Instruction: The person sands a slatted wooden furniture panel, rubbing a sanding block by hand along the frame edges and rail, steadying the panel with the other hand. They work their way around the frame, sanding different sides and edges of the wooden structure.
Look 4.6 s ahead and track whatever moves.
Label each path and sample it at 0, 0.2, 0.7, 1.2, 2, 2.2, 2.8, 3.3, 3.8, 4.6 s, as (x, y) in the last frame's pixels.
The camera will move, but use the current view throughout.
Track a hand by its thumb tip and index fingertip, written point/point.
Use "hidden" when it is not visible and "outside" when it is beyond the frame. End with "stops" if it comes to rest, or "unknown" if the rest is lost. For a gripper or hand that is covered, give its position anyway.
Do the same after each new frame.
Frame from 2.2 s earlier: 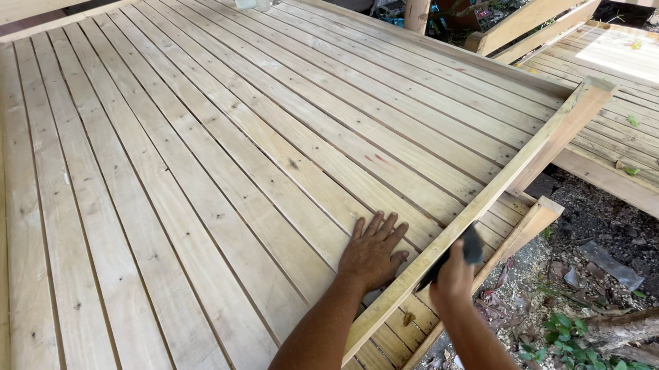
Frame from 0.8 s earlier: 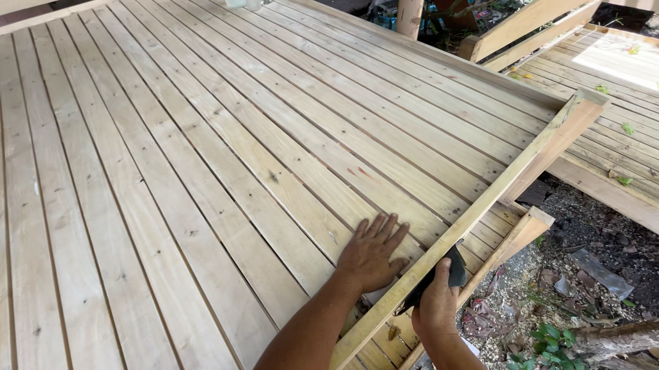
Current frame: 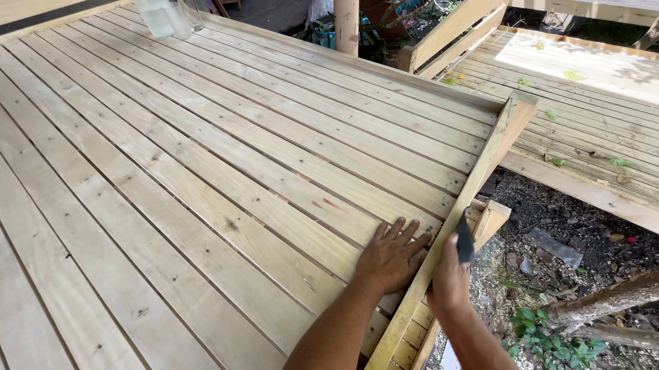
folded black sandpaper: (463, 243) (463, 226) (478, 194) (487, 167) (499, 145) (489, 159) (495, 152) (507, 148) (515, 126) (516, 119)
left hand: (425, 255)/(429, 232) (424, 251)/(433, 226) (443, 219)/(444, 197) (450, 203)/(449, 180) (455, 188)/(448, 167) (456, 185)/(449, 162) (459, 178)/(451, 160) stops
right hand: (455, 233)/(439, 239) (457, 223)/(443, 236) (465, 199)/(458, 206) (477, 171)/(473, 170) (486, 150)/(490, 148) (484, 150)/(498, 143) (494, 145)/(494, 145) (500, 147)/(485, 150) (508, 130)/(500, 136) (511, 122)/(501, 128)

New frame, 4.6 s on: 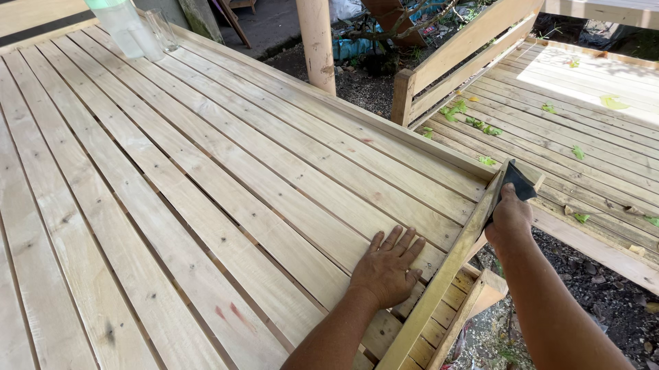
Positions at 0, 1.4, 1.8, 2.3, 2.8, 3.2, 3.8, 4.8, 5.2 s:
folded black sandpaper: (515, 185) (465, 289) (465, 290) (446, 319) (418, 354) outside outside outside outside
right hand: (507, 191)/(496, 193) (463, 287)/(467, 272) (452, 286)/(453, 279) (437, 314)/(438, 304) (419, 339)/(413, 332) (404, 361)/(404, 345) outside outside outside

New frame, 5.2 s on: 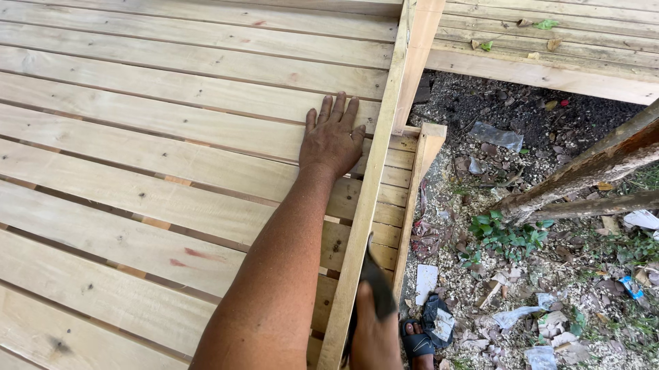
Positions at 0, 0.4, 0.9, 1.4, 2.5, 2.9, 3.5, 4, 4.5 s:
folded black sandpaper: (376, 285) (387, 211) (390, 213) (393, 185) (402, 127) (403, 114) (402, 127) (401, 122) (407, 105)
left hand: (361, 126)/(353, 97) (361, 128)/(353, 98) (364, 129)/(355, 98) (369, 112)/(359, 81) (368, 73)/(355, 47) stops
right hand: (366, 279)/(358, 277) (377, 224)/(368, 232) (382, 202)/(376, 196) (387, 174)/(379, 170) (396, 130)/(388, 130) (400, 120)/(389, 124) (400, 115)/(391, 116) (402, 107)/(389, 112) (404, 97)/(392, 102)

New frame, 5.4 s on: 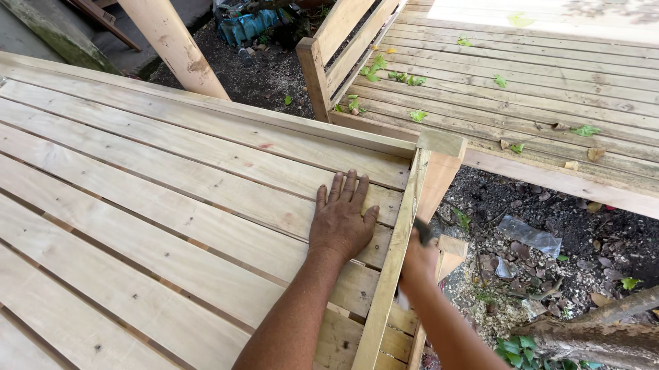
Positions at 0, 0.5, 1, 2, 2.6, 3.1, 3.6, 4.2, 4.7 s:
folded black sandpaper: (422, 232) (427, 215) (427, 210) (425, 223) (413, 288) (418, 265) (429, 220) stops
right hand: (411, 235)/(402, 236) (415, 220)/(408, 219) (420, 207)/(414, 206) (414, 225)/(414, 221) (404, 266)/(406, 260) (409, 256)/(409, 252) (418, 224)/(418, 220) (419, 216)/(421, 212) (419, 207)/(420, 204)

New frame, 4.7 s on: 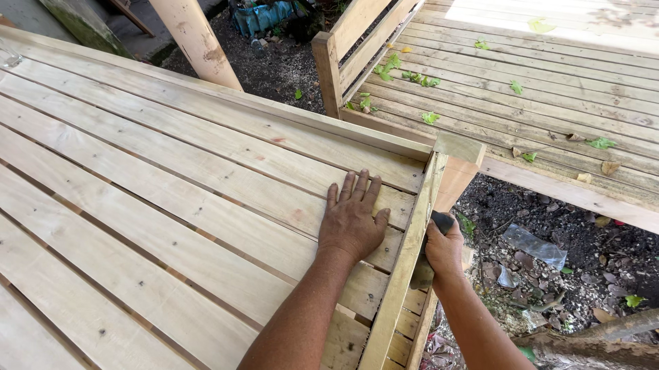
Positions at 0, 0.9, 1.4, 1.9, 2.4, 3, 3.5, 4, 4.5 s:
folded black sandpaper: (440, 223) (445, 211) (442, 213) (442, 211) (441, 218) (438, 234) (436, 238) (439, 224) (445, 208)
right hand: (429, 209)/(430, 206) (427, 200)/(416, 205) (433, 201)/(422, 203) (432, 205)/(418, 211) (423, 220)/(413, 226) (431, 225)/(417, 231) (427, 219)/(416, 219) (432, 215)/(419, 217) (435, 211)/(421, 214)

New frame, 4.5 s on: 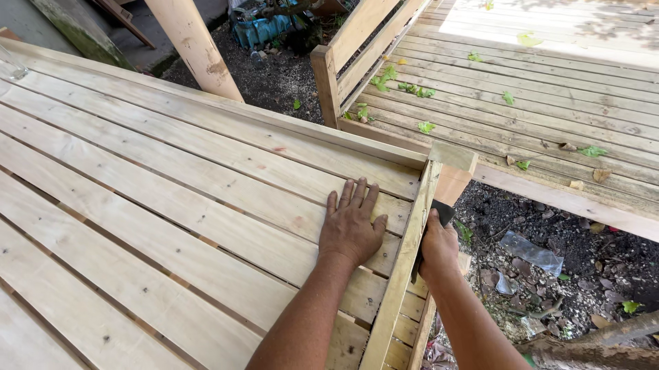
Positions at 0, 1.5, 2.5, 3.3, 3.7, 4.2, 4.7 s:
folded black sandpaper: (441, 214) (433, 234) (430, 244) (417, 290) (423, 275) (434, 221) (442, 212)
right hand: (431, 217)/(418, 220) (423, 229)/(411, 232) (425, 232)/(413, 235) (411, 271)/(395, 274) (413, 263)/(396, 265) (427, 218)/(414, 219) (434, 213)/(420, 205)

